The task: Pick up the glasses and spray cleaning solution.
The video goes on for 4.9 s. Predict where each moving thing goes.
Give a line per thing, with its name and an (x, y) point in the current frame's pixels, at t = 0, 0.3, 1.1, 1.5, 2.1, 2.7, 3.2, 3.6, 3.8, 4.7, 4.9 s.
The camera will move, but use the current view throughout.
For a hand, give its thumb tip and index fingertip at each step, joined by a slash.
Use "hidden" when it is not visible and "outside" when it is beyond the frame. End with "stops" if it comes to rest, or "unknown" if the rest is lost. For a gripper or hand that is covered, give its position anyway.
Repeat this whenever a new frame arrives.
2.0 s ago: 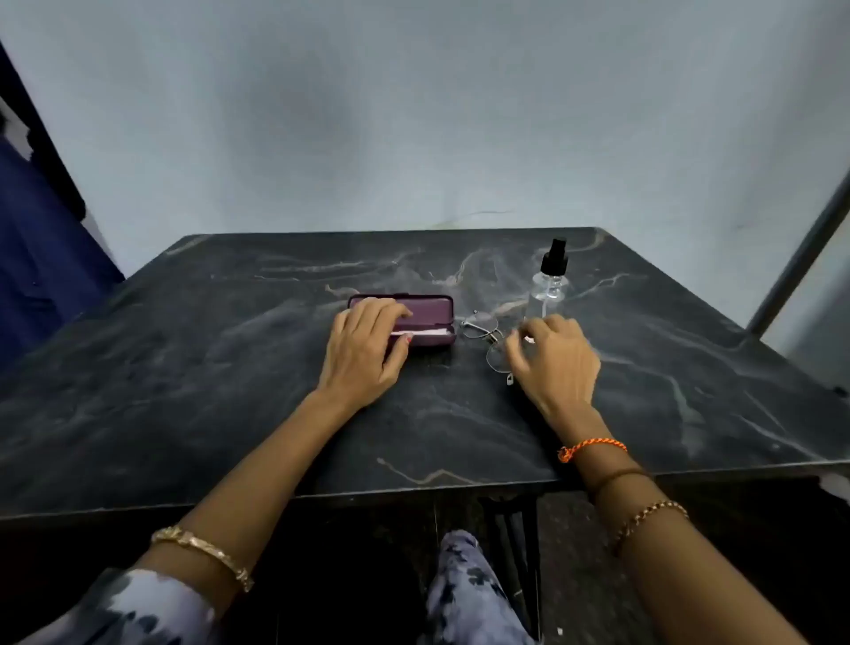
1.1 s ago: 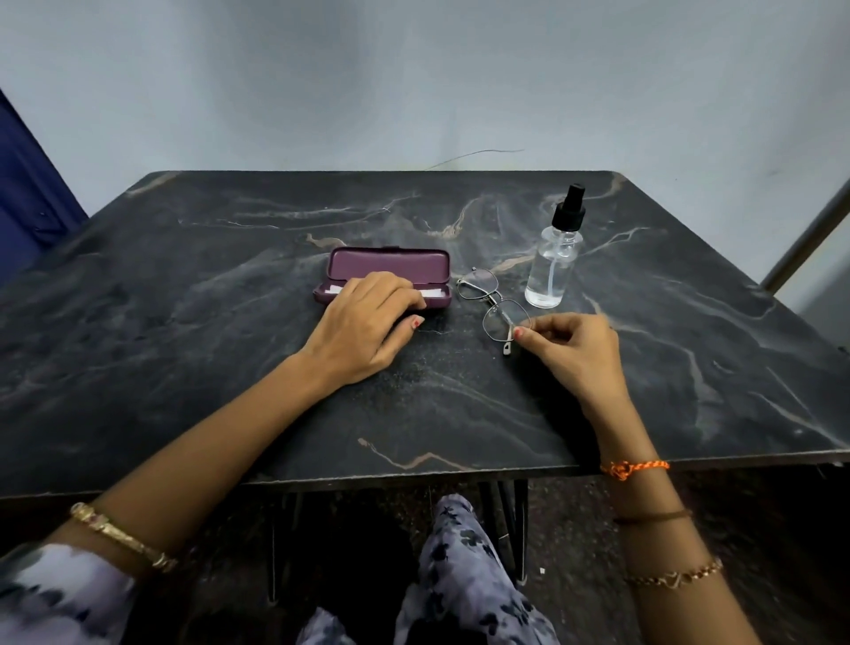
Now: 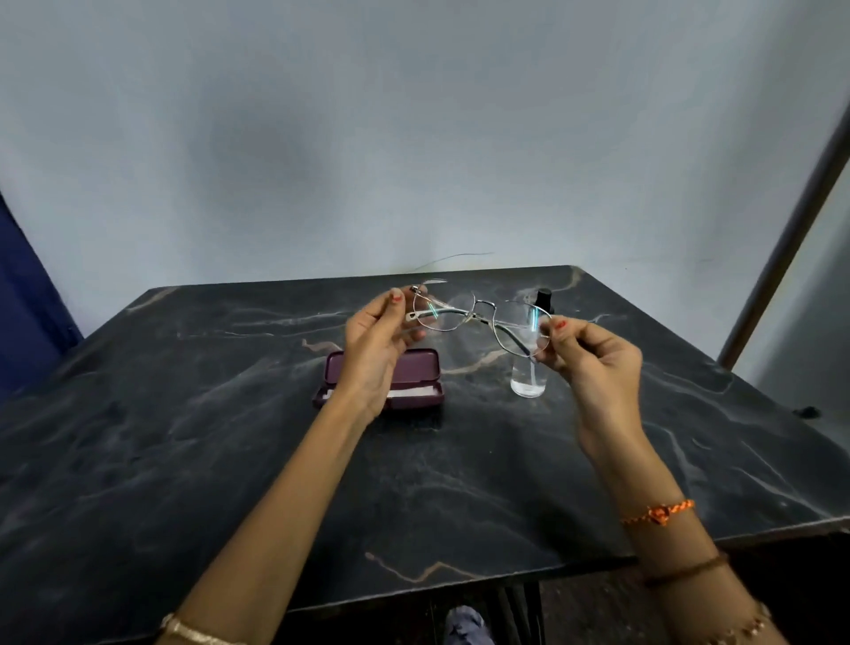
metal-framed glasses: (479, 318) (440, 287) (428, 210) (444, 218) (454, 232) (471, 228) (480, 248) (497, 266) (503, 276) (497, 274) (497, 274)
clear spray bottle with black nozzle: (530, 356) (530, 356) (530, 356) (530, 356) (530, 356) (530, 356) (537, 331) (532, 323) (531, 328) (570, 320) (568, 324)
left hand: (403, 298)/(419, 293) (377, 261)/(384, 258) (364, 194)/(359, 204) (381, 200)/(378, 206) (383, 234)/(390, 218) (415, 253)/(413, 247) (422, 262)/(420, 258) (439, 273)/(439, 273) (449, 278)/(446, 279) (445, 274)/(439, 276) (441, 278)/(439, 277)
right hand: (548, 321)/(539, 324) (508, 285)/(500, 285) (491, 195)/(476, 210) (510, 217)/(494, 211) (523, 221)/(517, 219) (506, 318)/(542, 281) (518, 327)/(547, 275) (511, 318)/(534, 267) (511, 323)/(529, 273) (551, 314)/(577, 265) (549, 318)/(587, 266)

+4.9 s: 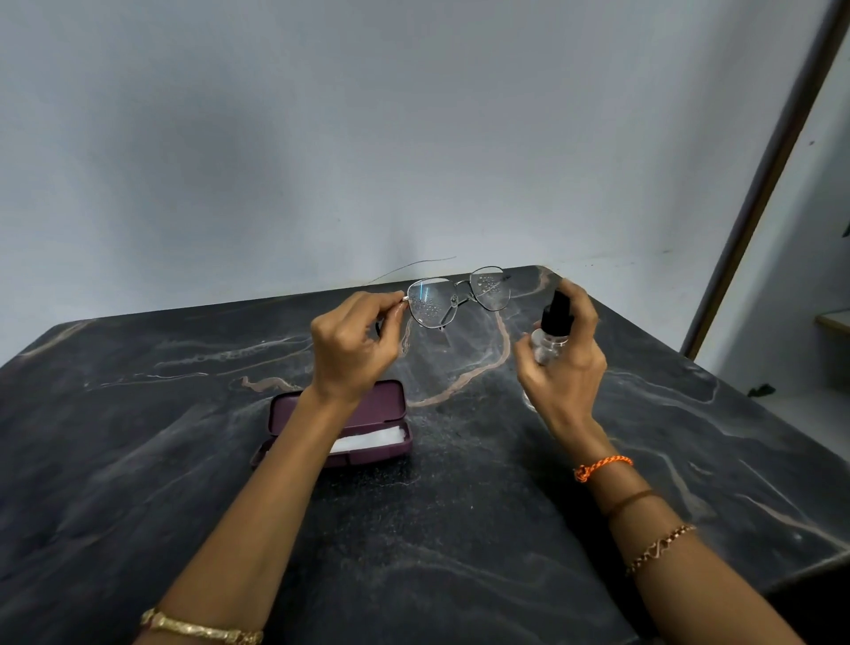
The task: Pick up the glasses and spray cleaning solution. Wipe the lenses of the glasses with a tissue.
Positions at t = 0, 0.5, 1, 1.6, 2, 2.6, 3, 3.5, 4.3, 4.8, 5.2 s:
metal-framed glasses: (462, 293) (435, 272) (341, 269) (304, 297) (289, 289) (308, 291) (341, 307) (366, 324) (375, 328) (366, 330) (338, 317)
clear spray bottle with black nozzle: (547, 344) (510, 363) (517, 365) stops
white tissue: (364, 440) (364, 440) (364, 440) (364, 440) (339, 448) (363, 401) (424, 342) (446, 330) (406, 312) (425, 330) (431, 333)
left hand: (397, 302)/(395, 301) (368, 293)/(365, 285) (269, 287)/(263, 285) (239, 324)/(236, 319) (223, 319)/(218, 315) (241, 321)/(235, 318) (270, 330)/(270, 328) (298, 337)/(299, 346) (303, 341)/(306, 347) (291, 338)/(292, 342) (260, 328)/(262, 331)
right hand: (525, 338)/(565, 278) (486, 353)/(539, 295) (439, 350)/(445, 328) (367, 424)/(385, 419) (372, 434)/(390, 425) (381, 370)/(374, 386) (444, 329)/(420, 332) (449, 333)/(431, 314) (410, 294)/(399, 301) (443, 310)/(402, 297) (432, 319)/(379, 299)

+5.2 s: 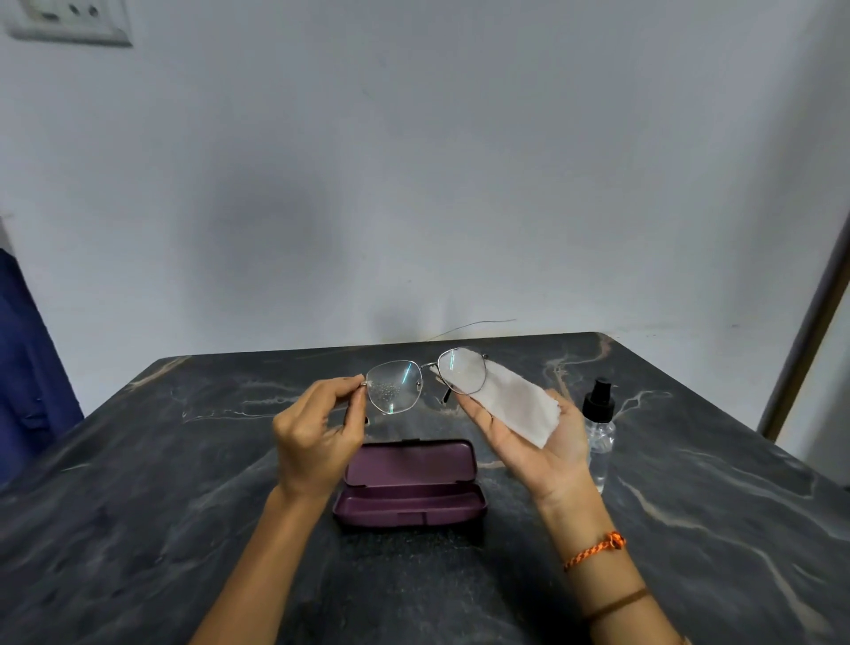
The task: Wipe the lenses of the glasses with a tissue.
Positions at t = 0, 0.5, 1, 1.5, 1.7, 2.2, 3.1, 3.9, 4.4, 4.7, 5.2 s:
metal-framed glasses: (429, 375) (443, 376) (472, 394) (471, 392) (480, 394) (456, 397) (472, 399) (449, 401) (463, 396) (453, 397) (470, 399)
white tissue: (507, 396) (477, 376) (495, 374) (494, 369) (505, 368) (486, 387) (500, 379) (486, 394) (494, 380) (487, 384) (495, 377)
left hand: (362, 380)/(361, 383) (376, 386)/(374, 389) (412, 401)/(406, 409) (407, 399)/(405, 405) (417, 406)/(414, 409) (389, 403)/(394, 399) (398, 412)/(408, 413) (375, 408)/(394, 402) (385, 405)/(398, 397) (377, 409)/(395, 398) (391, 407)/(403, 402)
right hand: (517, 384)/(465, 361) (480, 383)/(472, 364) (507, 365)/(498, 369) (499, 370)/(499, 361) (509, 369)/(512, 363) (486, 388)/(491, 377) (500, 379)/(505, 368) (482, 397)/(490, 382) (490, 379)/(496, 367) (484, 385)/(486, 372) (491, 379)/(494, 371)

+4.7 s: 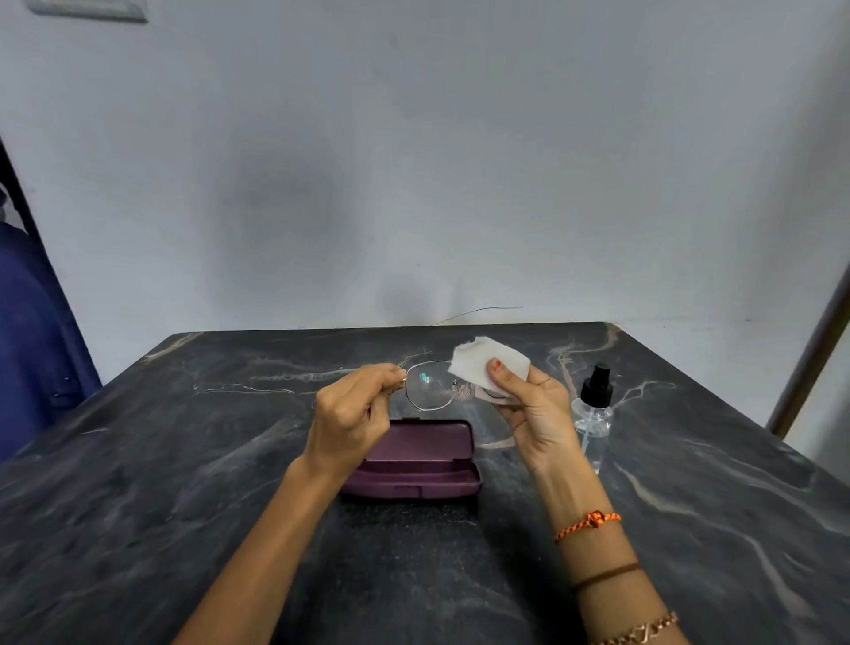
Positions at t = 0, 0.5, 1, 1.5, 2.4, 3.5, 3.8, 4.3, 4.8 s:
metal-framed glasses: (453, 378) (469, 380) (472, 376) (482, 380) (473, 381) (471, 382) (476, 376) (472, 378) (477, 366)
white tissue: (486, 366) (495, 359) (507, 363) (520, 359) (510, 372) (505, 364) (520, 357) (507, 369) (515, 353)
left hand: (379, 386)/(395, 376) (392, 385)/(404, 380) (391, 380)/(404, 374) (402, 377)/(417, 380) (401, 381)/(420, 383) (392, 381)/(408, 383) (393, 381)/(404, 385) (405, 377)/(409, 378) (407, 390)/(412, 367)
right hand: (484, 367)/(486, 354) (491, 361)/(494, 354) (504, 364)/(503, 355) (519, 358)/(510, 352) (512, 371)/(506, 359) (510, 368)/(502, 358) (521, 358)/(519, 353) (512, 370)/(503, 362) (522, 349)/(509, 338)

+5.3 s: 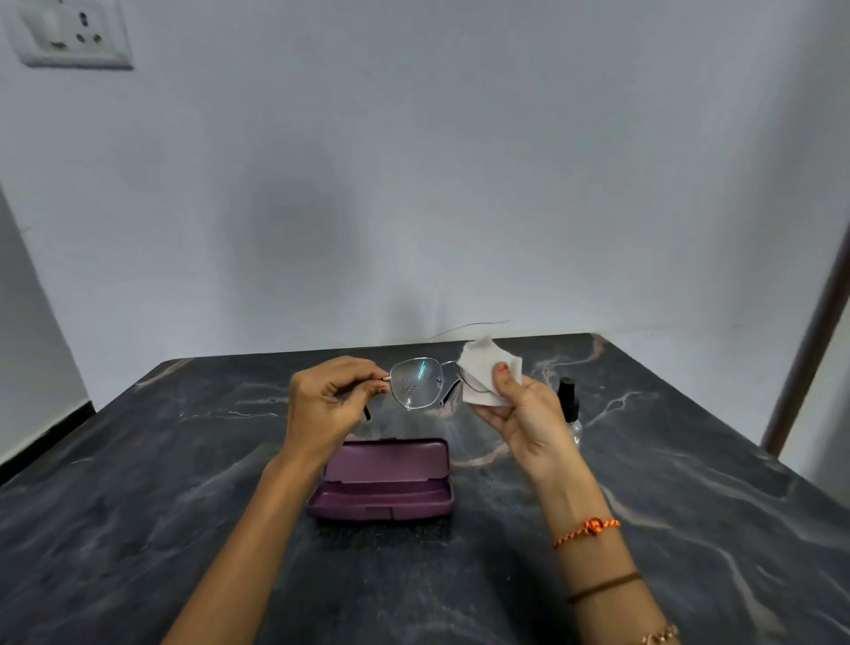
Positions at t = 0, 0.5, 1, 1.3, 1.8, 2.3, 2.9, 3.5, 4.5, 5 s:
metal-framed glasses: (448, 374) (410, 346) (420, 349) (433, 358) (468, 367) (467, 373) (466, 367) (485, 395) (483, 390) (480, 391)
white tissue: (487, 370) (462, 383) (446, 395) (440, 398) (432, 386) (435, 395) (433, 399) (435, 404) (443, 398) (434, 411)
left hand: (377, 380)/(385, 365) (350, 373)/(345, 350) (361, 381)/(366, 372) (378, 391)/(382, 384) (395, 404)/(405, 401) (395, 406)/(403, 405) (386, 399)/(399, 403) (387, 403)/(405, 411) (396, 400)/(403, 405) (385, 405)/(405, 405)
right hand: (489, 363)/(480, 368) (467, 376)/(453, 374) (457, 386)/(440, 384) (453, 390)/(433, 385) (430, 376)/(416, 378) (441, 393)/(433, 380) (436, 399)/(427, 389) (437, 404)/(430, 388) (441, 394)/(436, 386) (434, 406)/(426, 392)

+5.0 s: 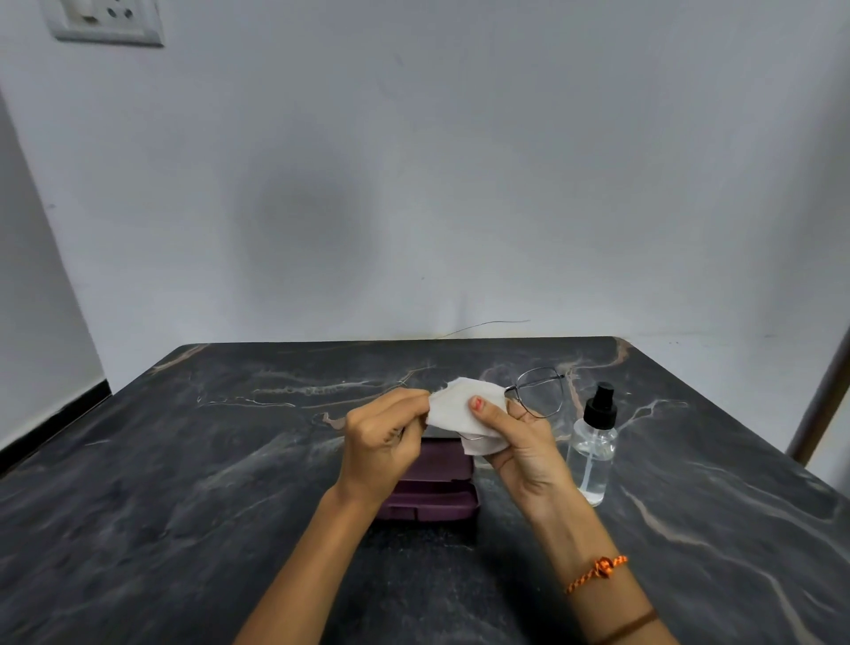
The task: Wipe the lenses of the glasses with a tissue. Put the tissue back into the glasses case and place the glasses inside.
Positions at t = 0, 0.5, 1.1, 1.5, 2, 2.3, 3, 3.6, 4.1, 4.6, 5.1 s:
metal-framed glasses: (514, 392) (514, 383) (512, 383) (520, 371) (511, 378) (517, 385) (506, 378) (427, 340) (434, 345) stops
white tissue: (466, 411) (466, 414) (462, 406) (484, 396) (480, 412) (470, 398) (464, 422) (499, 422) (503, 443) (492, 479) (489, 484)
left hand: (414, 402)/(435, 403) (408, 397)/(430, 398) (408, 397)/(428, 402) (435, 401)/(440, 400) (428, 401)/(433, 396) (429, 395)/(432, 397) (411, 391)/(422, 394) (348, 371)/(361, 362) (361, 371)/(365, 363) stops
right hand: (468, 406)/(456, 391) (466, 407)/(460, 398) (469, 402)/(457, 393) (479, 388)/(484, 374) (478, 397)/(479, 392) (470, 388)/(463, 374) (466, 411)/(463, 403) (499, 411)/(493, 405) (508, 427)/(511, 418) (504, 449)/(512, 430) (495, 432)/(499, 407)

